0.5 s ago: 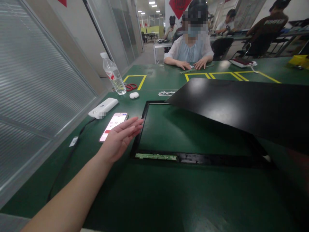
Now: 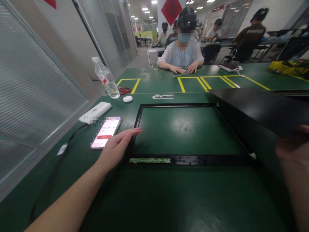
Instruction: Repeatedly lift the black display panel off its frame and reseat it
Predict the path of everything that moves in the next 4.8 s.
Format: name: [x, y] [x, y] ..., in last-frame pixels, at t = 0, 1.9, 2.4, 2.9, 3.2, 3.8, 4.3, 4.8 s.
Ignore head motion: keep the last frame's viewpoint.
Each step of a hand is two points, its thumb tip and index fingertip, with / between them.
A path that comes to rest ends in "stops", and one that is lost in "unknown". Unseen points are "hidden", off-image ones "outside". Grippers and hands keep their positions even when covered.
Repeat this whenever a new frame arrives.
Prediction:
black display panel: [270, 108] hidden hidden [265, 114] [259, 110] [215, 119] [186, 126] [175, 123]
left hand: [135, 132]/[141, 131] [150, 167]/[154, 141] [149, 167]/[153, 140] [147, 152]/[148, 134] [143, 143]/[144, 132] [120, 125]/[133, 122] [118, 130]/[125, 120] [118, 128]/[124, 117]

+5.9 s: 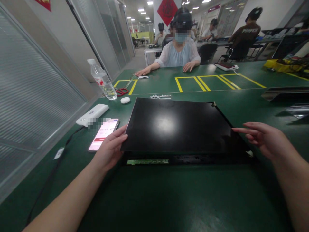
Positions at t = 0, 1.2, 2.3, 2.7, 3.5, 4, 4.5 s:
right hand: [244, 126]/[246, 125] [233, 131]/[235, 133] stops

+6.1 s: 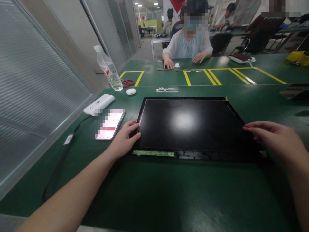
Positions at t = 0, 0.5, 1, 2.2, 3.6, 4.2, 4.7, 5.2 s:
left hand: [141, 134]/[143, 125] [141, 134]/[142, 125] [145, 140]/[143, 128] [145, 145]/[149, 137] [136, 128]/[141, 122] [134, 126]/[135, 118] [132, 124]/[135, 118] [137, 129]/[131, 116]

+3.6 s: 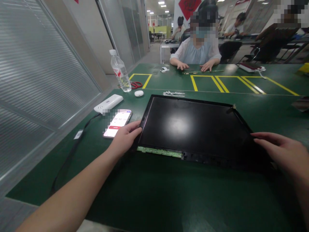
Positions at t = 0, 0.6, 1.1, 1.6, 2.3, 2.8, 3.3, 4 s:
left hand: [143, 129]/[147, 123] [141, 127]/[142, 119] [139, 125]/[142, 119] [144, 130]/[138, 117] [150, 132]/[148, 123] [150, 132]/[149, 124] [151, 136]/[150, 127] [147, 129]/[148, 125]

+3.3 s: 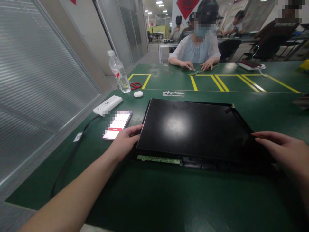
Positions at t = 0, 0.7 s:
left hand: [151, 137]/[150, 128] [147, 130]/[148, 126]

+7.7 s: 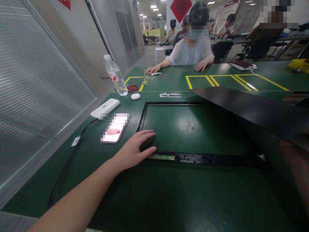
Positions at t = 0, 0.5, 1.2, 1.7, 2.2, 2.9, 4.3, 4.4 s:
black display panel: hidden hidden [180, 125] [178, 124] [185, 123] stops
left hand: [155, 150]/[157, 135] [127, 118]/[141, 120] [112, 124]/[121, 109] [122, 124]/[131, 112] [138, 128]/[142, 120] [140, 129]/[142, 121] [144, 131]/[146, 122] [144, 131]/[146, 121]

